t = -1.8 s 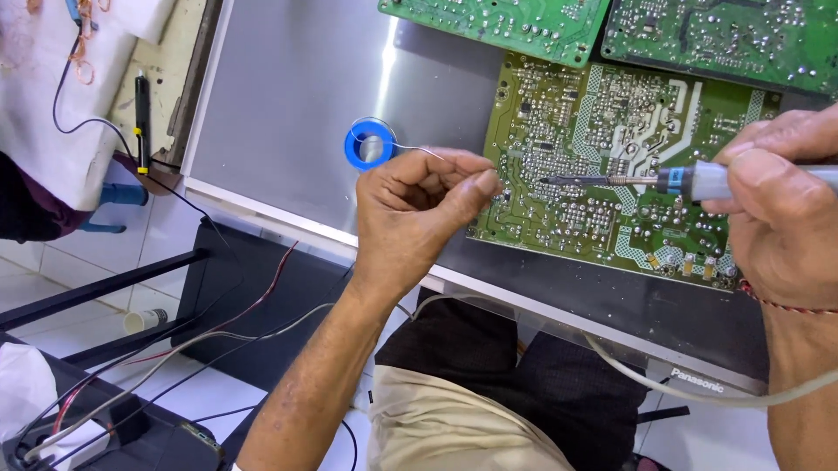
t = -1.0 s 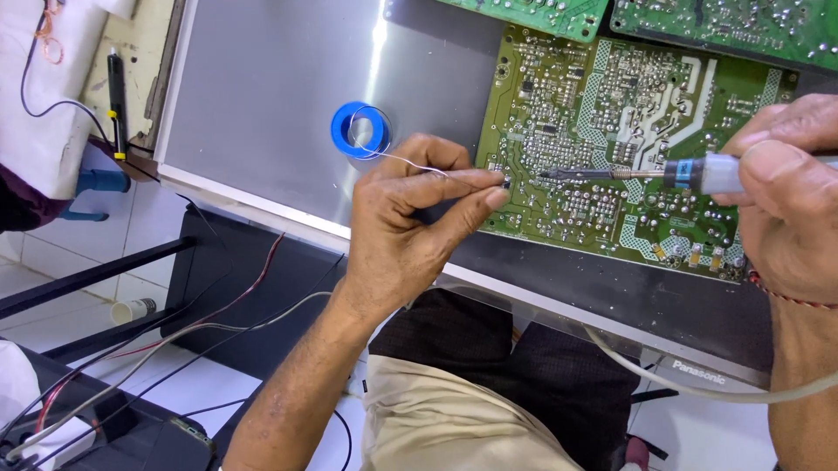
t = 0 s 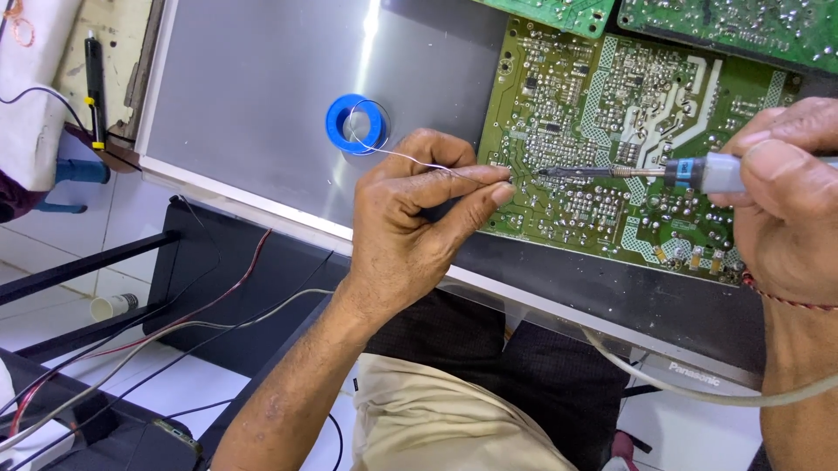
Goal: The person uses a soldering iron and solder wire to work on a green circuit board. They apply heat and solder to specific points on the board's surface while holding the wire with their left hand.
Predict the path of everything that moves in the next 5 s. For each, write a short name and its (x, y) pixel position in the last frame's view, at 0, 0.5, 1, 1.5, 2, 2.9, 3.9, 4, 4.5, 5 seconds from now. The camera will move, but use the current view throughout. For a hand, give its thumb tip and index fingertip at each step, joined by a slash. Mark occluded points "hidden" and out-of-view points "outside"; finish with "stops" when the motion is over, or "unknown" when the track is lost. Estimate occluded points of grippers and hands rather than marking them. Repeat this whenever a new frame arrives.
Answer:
left hand: (505, 192)/(505, 168) (508, 191)/(508, 168) (509, 191)/(509, 168) (510, 193)/(509, 170) (507, 193)/(506, 170) (511, 198)/(514, 177) stops
right hand: (759, 153)/(768, 138) (756, 148)/(762, 136) (757, 150)/(753, 140) (758, 150)/(751, 143) (762, 149)/(767, 137) (761, 157)/(756, 145) (761, 155)/(762, 143) (760, 154)/(764, 141) (768, 154)/(759, 144) (768, 156)/(766, 142)

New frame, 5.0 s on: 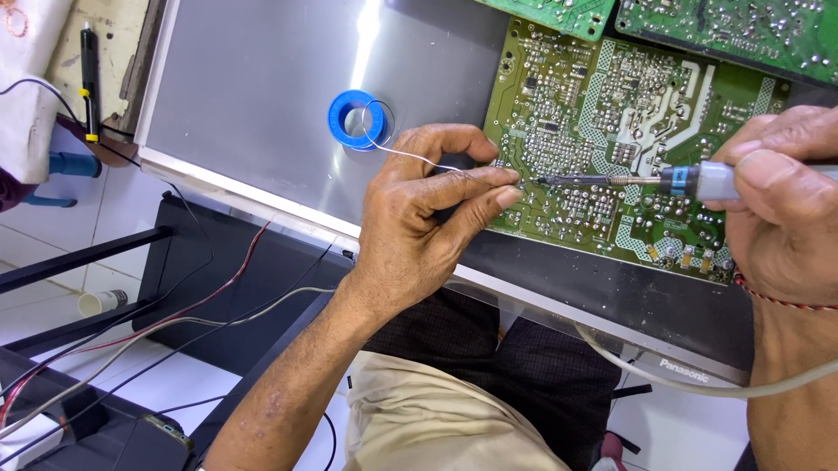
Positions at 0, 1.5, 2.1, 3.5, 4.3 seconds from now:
right hand: (756, 159)/(754, 145) (741, 169)/(734, 156) (742, 169)/(746, 154) (754, 166)/(752, 155) (755, 170)/(759, 155)

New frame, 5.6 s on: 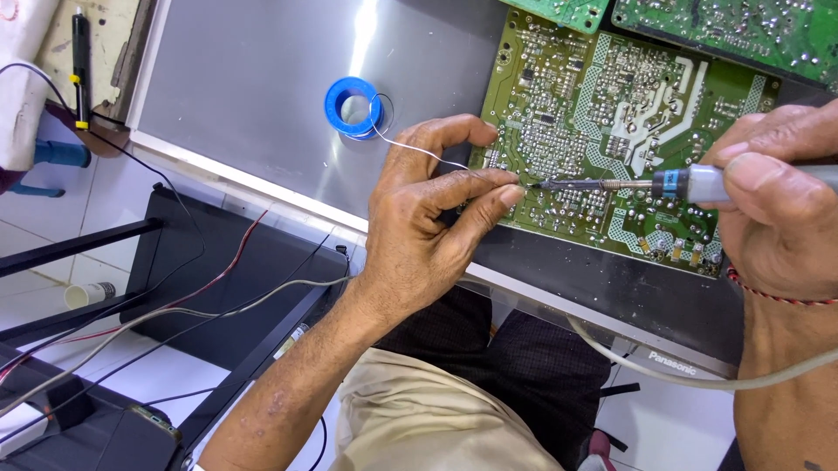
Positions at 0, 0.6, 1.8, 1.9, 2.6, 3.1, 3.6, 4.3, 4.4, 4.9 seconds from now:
grey soldering iron: (681, 184) (680, 189) (687, 187) (695, 187) (702, 204) (670, 212) (666, 208) (662, 206) stops
solder wire from blue spool: (433, 156) (424, 158) (421, 159) (405, 158) (376, 156) (391, 173) stops
left hand: (513, 191)/(518, 174) (503, 193)/(506, 180) (492, 191)/(496, 180) (472, 184)/(472, 176) (432, 188)/(437, 173) (458, 212)/(462, 186) (465, 207)/(466, 181) stops
right hand: (755, 164)/(750, 150) (740, 169)/(738, 155) (746, 169)/(734, 157) (752, 164)/(739, 155) (767, 191)/(742, 180) (730, 208)/(716, 190) (726, 200)/(716, 183) (720, 195)/(708, 179) stops

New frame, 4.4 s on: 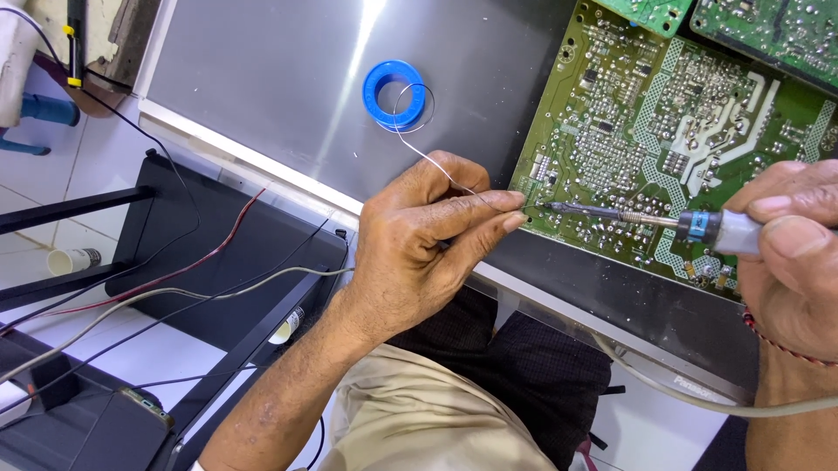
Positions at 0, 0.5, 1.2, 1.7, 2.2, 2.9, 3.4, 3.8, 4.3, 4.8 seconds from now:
grey soldering iron: (710, 228) (706, 226) (713, 225) (809, 211) (742, 222) (733, 213) (731, 201) (712, 204) stops
solder wire from blue spool: (445, 175) (445, 173) (444, 173) (439, 159) (444, 143) (414, 71) (445, 113) (464, 118) stops
left hand: (515, 217)/(521, 193) (514, 216)/(520, 191) (513, 214)/(519, 189) (497, 195)/(501, 176) (507, 178)/(499, 150) (509, 160)/(410, 14) (536, 160)/(542, 141) (538, 166)/(543, 149) stops
right hand: (776, 223)/(764, 206) (773, 220)/(762, 203) (782, 223)/(773, 205) (836, 206)/(831, 242) (814, 214)/(806, 208) (806, 209)/(800, 188) (800, 198)/(809, 181) (776, 204)/(785, 187) (776, 203)/(776, 186) (773, 202)/(773, 184)

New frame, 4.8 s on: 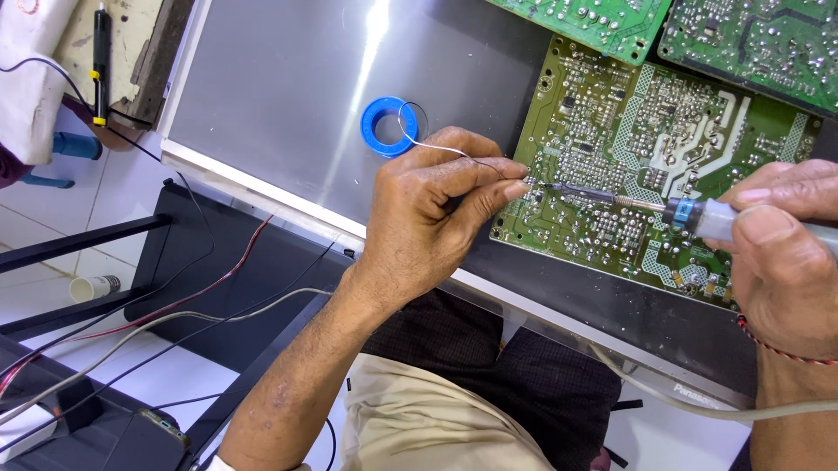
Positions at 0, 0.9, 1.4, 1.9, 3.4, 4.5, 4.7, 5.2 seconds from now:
solder wire from blue spool: (453, 150) (454, 150) (453, 150) (453, 151) (438, 140) (443, 142) stops
left hand: (521, 185)/(524, 172) (522, 185)/(525, 172) (520, 185)/(524, 172) (523, 187)/(524, 171) (507, 171)/(508, 162) (512, 173)/(512, 163) stops
right hand: (754, 211)/(753, 194) (753, 213)/(755, 196) (756, 214)/(759, 197) (755, 211)/(760, 194) (740, 220)/(750, 202) (735, 218)/(743, 200) (733, 219)/(743, 198) (743, 219)/(746, 198)

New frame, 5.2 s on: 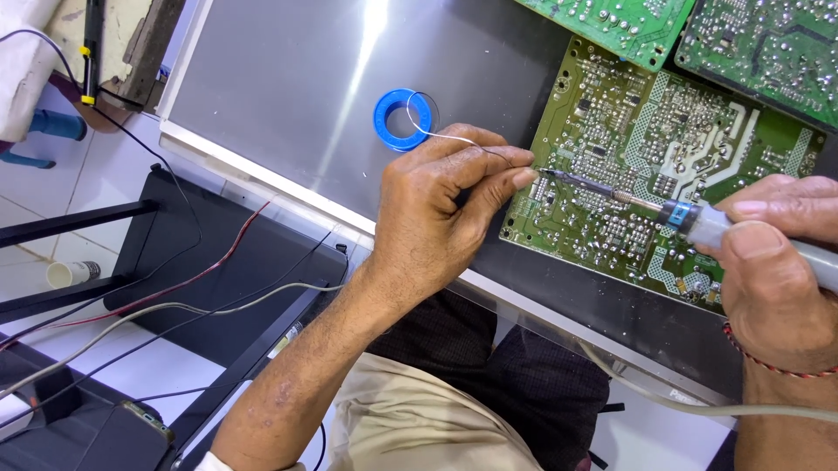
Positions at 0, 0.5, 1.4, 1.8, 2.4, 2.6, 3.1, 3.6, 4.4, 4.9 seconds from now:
grey soldering iron: (690, 220) (687, 219) (714, 215) (707, 214) stops
solder wire from blue spool: (461, 139) (459, 137) (471, 106) (476, 114) (478, 118) (478, 119) (477, 121) (477, 124) (477, 124) (472, 119)
left hand: (531, 174)/(531, 162) (529, 173)/(528, 165) (544, 146)/(545, 151) (543, 153)/(549, 147) (545, 155)/(551, 146) (544, 156)/(550, 146) (545, 157)/(551, 147) (547, 160)/(550, 146) (549, 157)/(551, 147) (544, 151)/(549, 137)
right hand: (748, 230)/(751, 209) (739, 226)/(745, 212) (777, 224)/(771, 207) (771, 224)/(776, 210) (763, 222)/(769, 205) (766, 223)/(768, 206) (763, 222)/(768, 207) (760, 223)/(768, 206) (761, 224)/(766, 209) (769, 222)/(774, 205)

